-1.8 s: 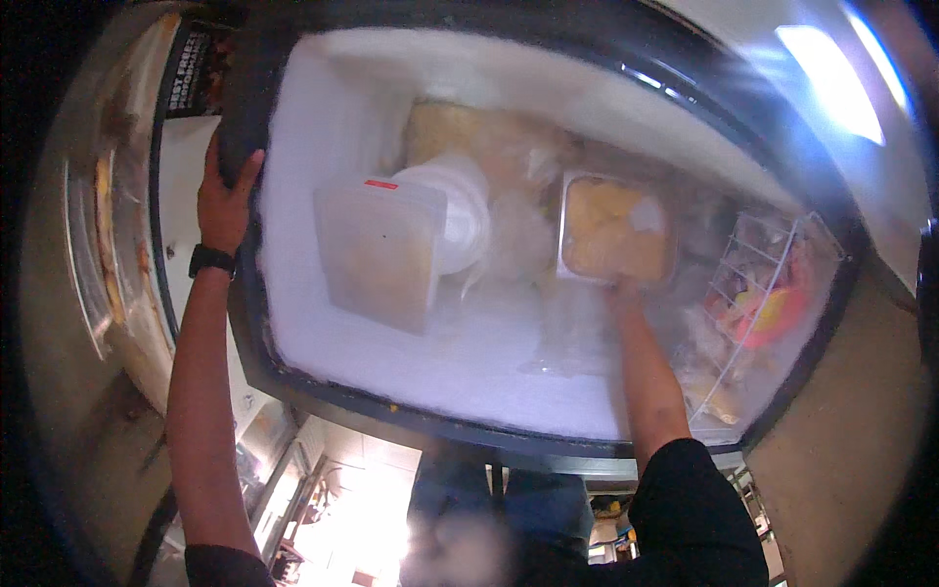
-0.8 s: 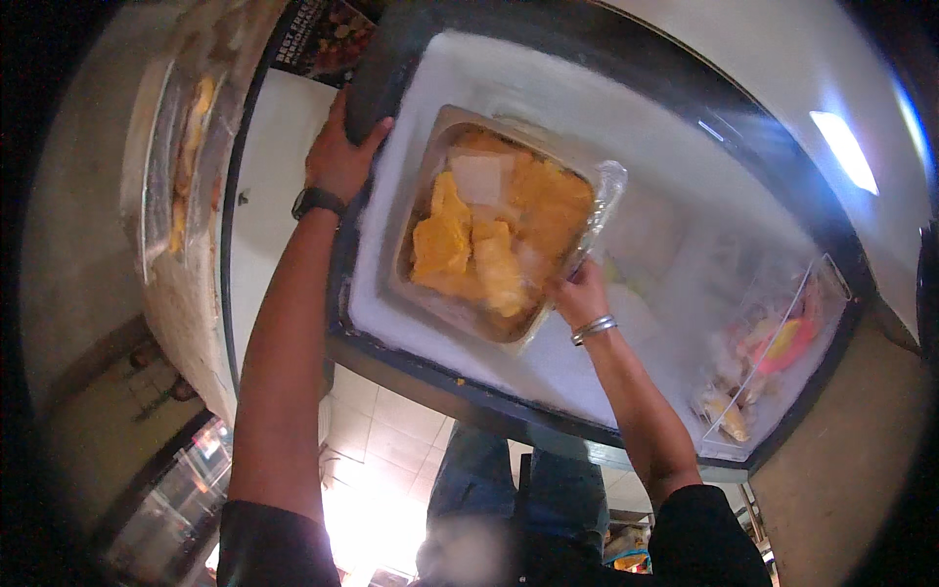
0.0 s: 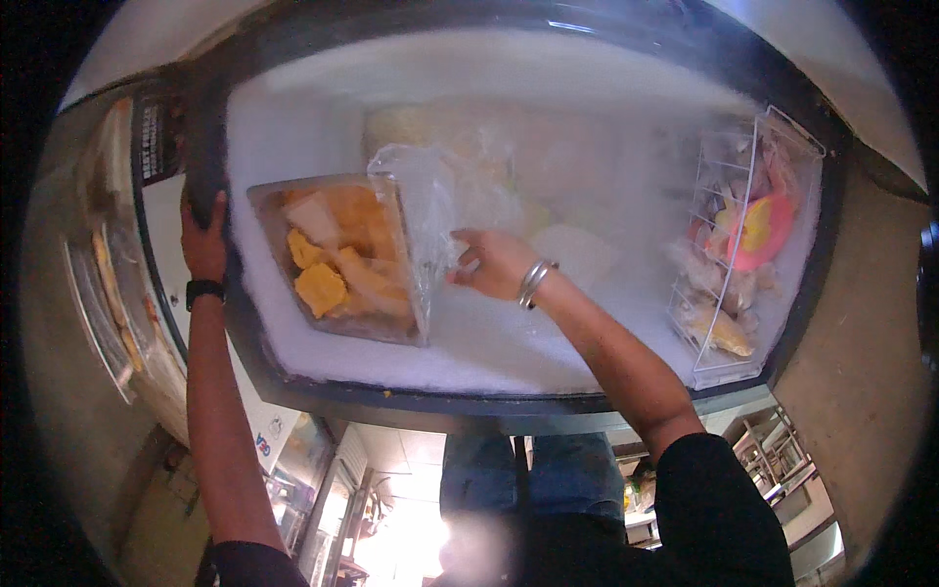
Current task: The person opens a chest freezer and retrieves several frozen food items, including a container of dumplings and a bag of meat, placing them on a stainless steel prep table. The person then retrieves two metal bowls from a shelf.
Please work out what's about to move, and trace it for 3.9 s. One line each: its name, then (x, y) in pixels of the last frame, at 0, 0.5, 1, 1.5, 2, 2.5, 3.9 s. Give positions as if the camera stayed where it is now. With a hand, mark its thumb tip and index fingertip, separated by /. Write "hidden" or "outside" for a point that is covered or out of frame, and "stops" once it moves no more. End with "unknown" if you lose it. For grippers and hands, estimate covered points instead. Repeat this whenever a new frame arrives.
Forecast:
plastic-wrapped steel pan of beige food: (565, 158) (565, 158) (550, 149) (531, 147) (583, 183) (627, 439) outside
left hand: (222, 195)/(187, 186) (204, 212)/(175, 203) (199, 218)/(167, 204) (202, 221)/(180, 202) (224, 201)/(189, 187) (231, 197)/(190, 183) outside
right hand: (452, 276)/(459, 229) (524, 151)/(539, 134) (527, 147)/(540, 137) (540, 149)/(549, 144) (610, 204)/(608, 204) (644, 495)/(636, 457) outside

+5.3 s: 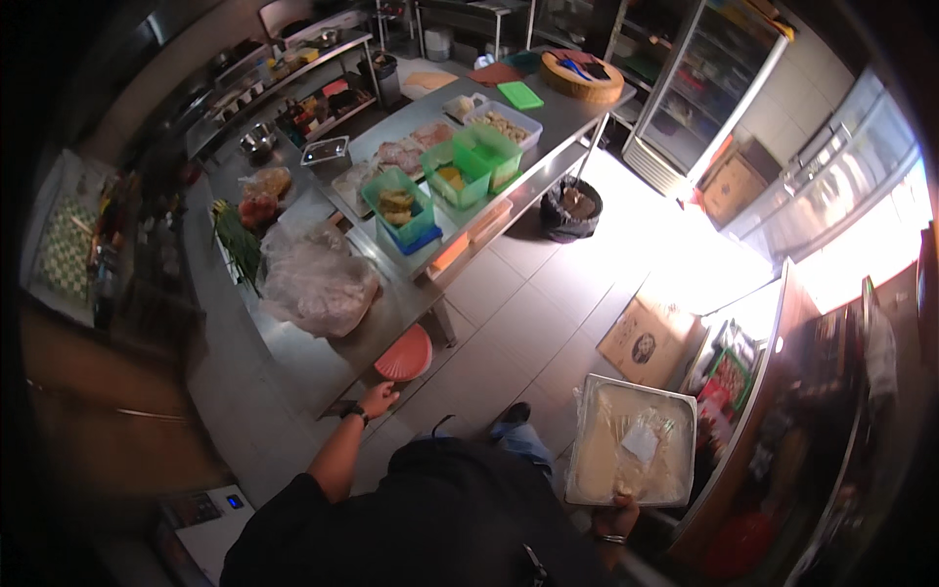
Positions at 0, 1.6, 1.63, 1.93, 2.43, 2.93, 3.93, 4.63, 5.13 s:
plastic-wrapped steel pan of beige food: (634, 442) (508, 61) (507, 61) (490, 68) (451, 93) (441, 95) stops
small plastic bag of white food: (462, 107) hidden hidden (442, 117) (426, 99) (505, 85) (515, 97) stops
green plastic lid: (519, 95) (519, 95) (519, 95) (519, 95) (519, 95) (519, 95) (567, 113) (576, 178) (497, 218)
green tub of yellow food: (455, 175) (455, 175) (455, 175) (455, 175) (455, 175) (455, 175) (455, 175) (446, 196) (455, 178)
left hand: (400, 395)/(393, 384) (479, 111)/(451, 103) (478, 114)/(451, 104) (448, 114)/(429, 121) (437, 91)/(418, 100) (515, 84)/(492, 84) (536, 94)/(523, 96) (460, 207)/(464, 214) (468, 194)/(471, 202)
right hand: (621, 500)/(619, 478) (546, 74)/(545, 74) (543, 74)/(543, 73) (522, 76)/(524, 74) (477, 102)/(477, 101) (488, 95)/(478, 92) (572, 129)/(575, 105) (596, 184)/(591, 189) (493, 218)/(487, 223)

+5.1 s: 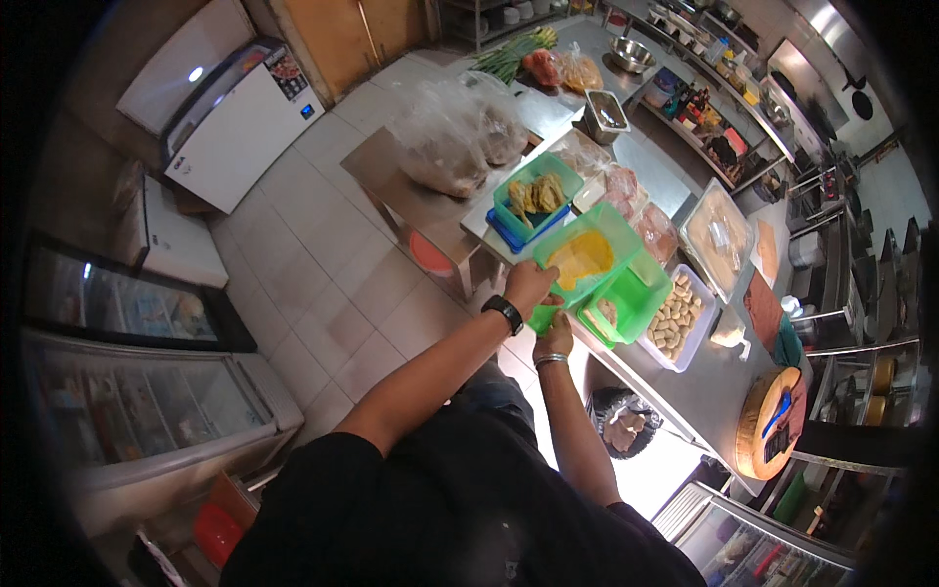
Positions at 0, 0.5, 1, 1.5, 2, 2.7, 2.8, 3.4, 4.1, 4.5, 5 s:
left hand: (556, 270)/(552, 277) (558, 267)/(550, 281) (372, 260)/(383, 272) (219, 309)/(228, 316) (242, 286)/(245, 296) (217, 258)/(219, 261) (207, 245)/(209, 254) (159, 198)/(159, 209) (167, 171)/(166, 176) (169, 152)/(166, 162) (167, 152)/(162, 163)
right hand: (556, 313)/(555, 309) (576, 314)/(554, 307) (458, 277)/(450, 280) (338, 185)/(337, 190) (308, 139)/(309, 146) (249, 120)/(254, 122) (245, 114)/(252, 115) (229, 105)/(235, 106) (196, 142)/(198, 137) (191, 159)/(189, 157) (188, 138)/(189, 134)

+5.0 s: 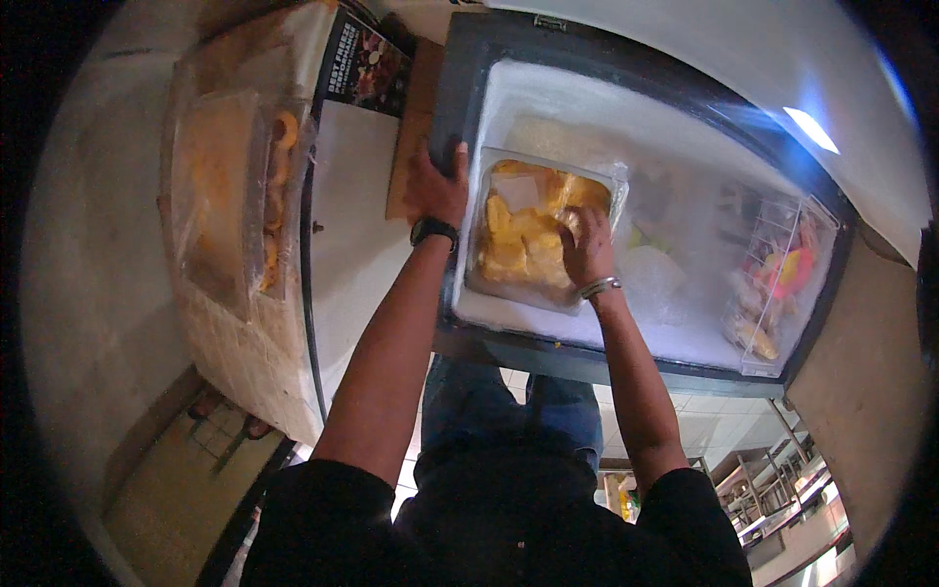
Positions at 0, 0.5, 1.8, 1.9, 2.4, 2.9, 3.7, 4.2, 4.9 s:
steel pan of yellow food pieces: (540, 227) (536, 232) (662, 206) (661, 207) (661, 205) (656, 196) hidden hidden (727, 166)
stack of plastic-wrapped trays of orange food: (235, 198) (235, 198) (235, 198) (235, 198) (235, 198) (235, 198) (235, 198) (275, 148) (321, 170)
left hand: (465, 146)/(420, 137) (457, 150)/(415, 138) (429, 153)/(392, 147) (420, 153)/(387, 147) (408, 154)/(382, 150) (403, 157)/(376, 151) (480, 136)/(437, 127) (400, 298)/(400, 269) (220, 285)/(238, 254)
right hand: (563, 228)/(577, 203) (586, 243)/(594, 245) (667, 234)/(660, 235) (664, 229)/(658, 230) (666, 230)/(664, 231) (658, 221)/(662, 221) (628, 155)/(649, 134) (253, 24)/outside (408, 99)/(421, 97)

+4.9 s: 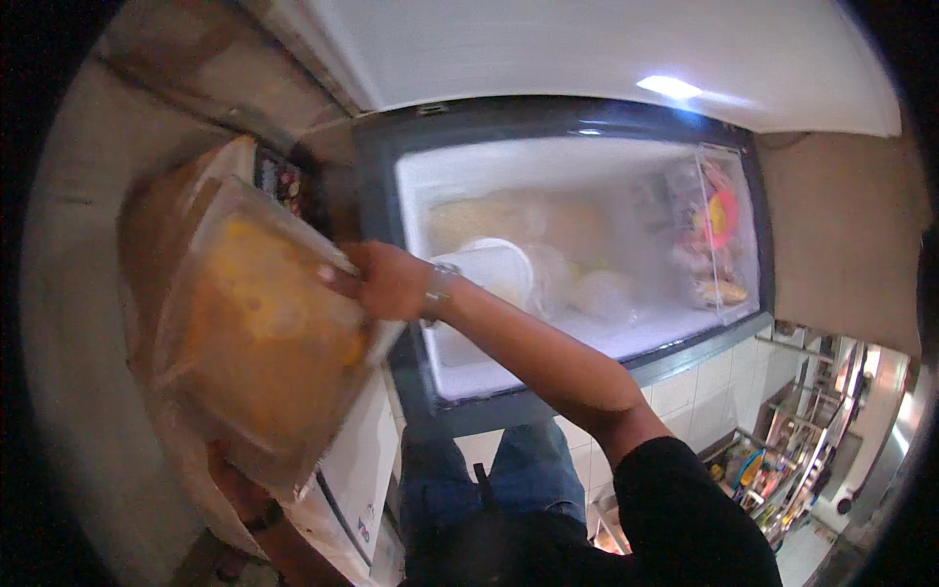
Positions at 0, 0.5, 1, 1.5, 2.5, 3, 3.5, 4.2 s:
stack of plastic-wrapped trays of orange food: (271, 330) (559, 237) (564, 234) (569, 217) hidden hidden hidden hidden
white chest freezer lid: (631, 51) (631, 51) (631, 51) (638, 26) outside (796, 199) (786, 334) (786, 334)
left hand: (219, 440)/(225, 413) (515, 256)/(514, 249) (536, 226)/(535, 227) (538, 220)/(527, 218) unknown
right hand: (319, 278)/(330, 266) (643, 223)/(636, 234) (622, 226)/(625, 231) (613, 214)/(618, 214) (581, 538)/(588, 535) (505, 539)/(501, 537) (671, 508)/(672, 506) (662, 519)/(653, 520)

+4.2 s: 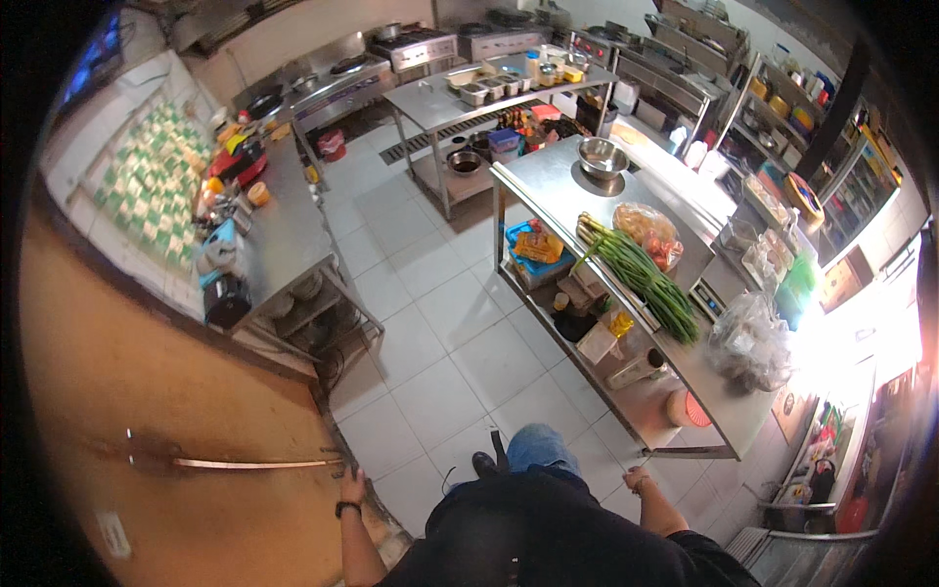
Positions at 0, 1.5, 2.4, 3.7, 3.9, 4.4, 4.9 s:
large steel bowl: (603, 157) (451, 90) (320, 77) (355, 65) (362, 61) (377, 68) (375, 93)
left hand: (362, 469)/(349, 463) (355, 169)/(361, 176) (324, 109)/(331, 105) (299, 92)/(299, 96) (289, 84)/(286, 87) (276, 108)/(272, 108) (283, 93)/(284, 91)
right hand: (621, 475)/(626, 472) (457, 97)/(462, 92) (346, 87)/(337, 90) (360, 74)/(361, 73) (365, 69)/(366, 68) (371, 75)/(374, 75) (367, 105)/(375, 105)

